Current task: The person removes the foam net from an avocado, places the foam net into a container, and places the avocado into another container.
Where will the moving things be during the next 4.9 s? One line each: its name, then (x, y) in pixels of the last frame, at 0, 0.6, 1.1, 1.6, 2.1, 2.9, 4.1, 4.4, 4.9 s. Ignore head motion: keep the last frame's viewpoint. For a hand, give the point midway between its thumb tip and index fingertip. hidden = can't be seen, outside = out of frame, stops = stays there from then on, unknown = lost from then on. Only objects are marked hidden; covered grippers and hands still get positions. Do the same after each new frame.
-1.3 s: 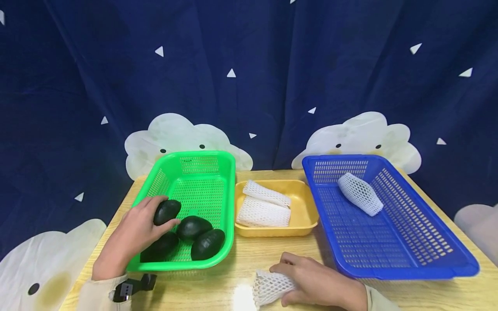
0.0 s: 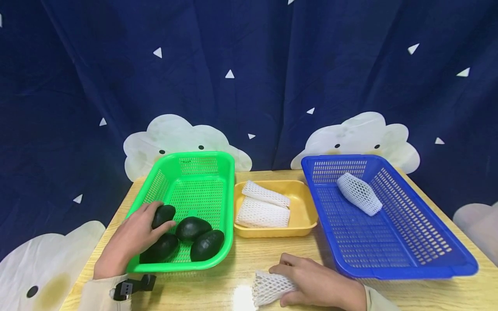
dark green avocado: (161, 217) (163, 223) (164, 224) (166, 226) (166, 226) (166, 224) hidden hidden hidden
white foam net: (275, 288) (276, 288) (275, 288) (275, 288) (275, 288) (275, 288) (275, 281) (274, 281) (270, 277)
left hand: (172, 212) (173, 220) (173, 219) (174, 221) (173, 220) (178, 213) (192, 216) (194, 217) (198, 219)
right hand: (274, 287) (273, 287) (273, 288) (273, 288) (273, 288) (274, 289) (276, 274) (276, 276) (275, 271)

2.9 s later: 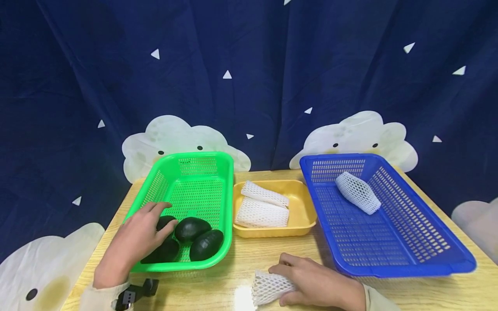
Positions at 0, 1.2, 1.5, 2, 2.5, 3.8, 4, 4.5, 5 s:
white foam net: (275, 288) (275, 281) (273, 282) (269, 277) (265, 274) (261, 199) (256, 196) (253, 197) (248, 202)
left hand: (177, 213) (191, 216) (193, 217) (197, 219) (200, 219) stops
right hand: (273, 288) (275, 274) (276, 275) (275, 270) (276, 265) (273, 199) (269, 196) (265, 200) (261, 206)

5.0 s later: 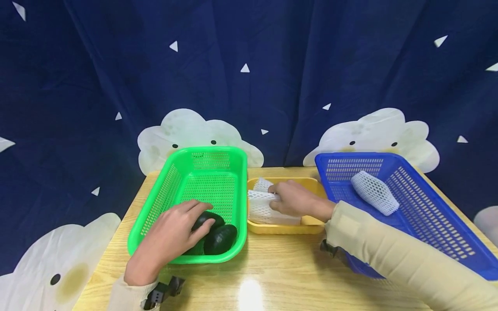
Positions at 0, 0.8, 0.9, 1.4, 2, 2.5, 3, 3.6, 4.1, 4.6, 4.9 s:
white foam net: (266, 200) (267, 202) (265, 204) (264, 204) (277, 204) stops
right hand: (275, 204) (276, 208) (276, 211) (273, 211) (274, 196) (275, 211) (276, 209) (289, 193) (321, 183) (343, 181) (350, 182)

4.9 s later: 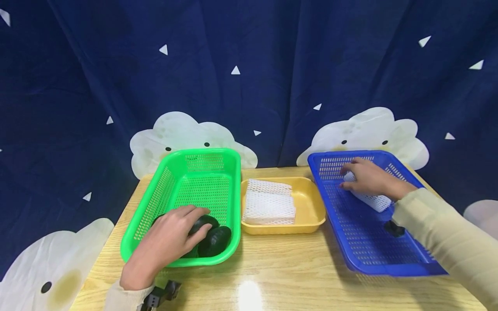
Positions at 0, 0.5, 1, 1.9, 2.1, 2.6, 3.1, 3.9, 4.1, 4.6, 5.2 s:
right hand: (342, 180) (347, 181) (361, 175) (361, 184) (357, 186) (354, 187) stops

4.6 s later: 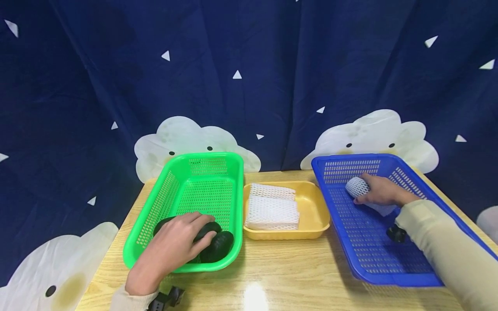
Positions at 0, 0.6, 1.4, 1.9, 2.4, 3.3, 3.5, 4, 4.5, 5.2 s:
avocado in white foam net: (369, 195) (368, 196) (365, 202) (364, 207) (366, 206) (364, 200) (360, 201) (349, 207) (337, 221) (328, 238)
right hand: (360, 189) (359, 190) (354, 194) (351, 201) (352, 202) (349, 195) (345, 195) (334, 203) (321, 219) (313, 238)

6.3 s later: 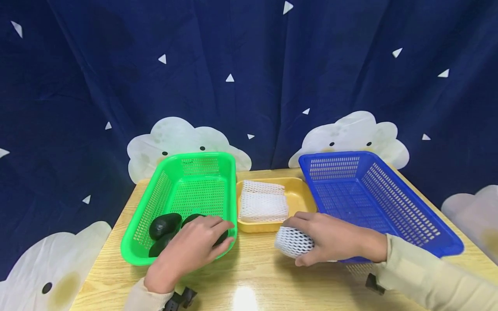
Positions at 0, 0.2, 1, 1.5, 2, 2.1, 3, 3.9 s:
avocado in white foam net: (301, 244) (297, 249) (287, 261) (285, 269) (286, 272) (286, 273) stops
left hand: (235, 234) (239, 237) (247, 241) (261, 261) (263, 273) (263, 273) (266, 273) (273, 275)
right hand: (289, 244) (285, 249) (277, 260) (276, 267) (277, 273) stops

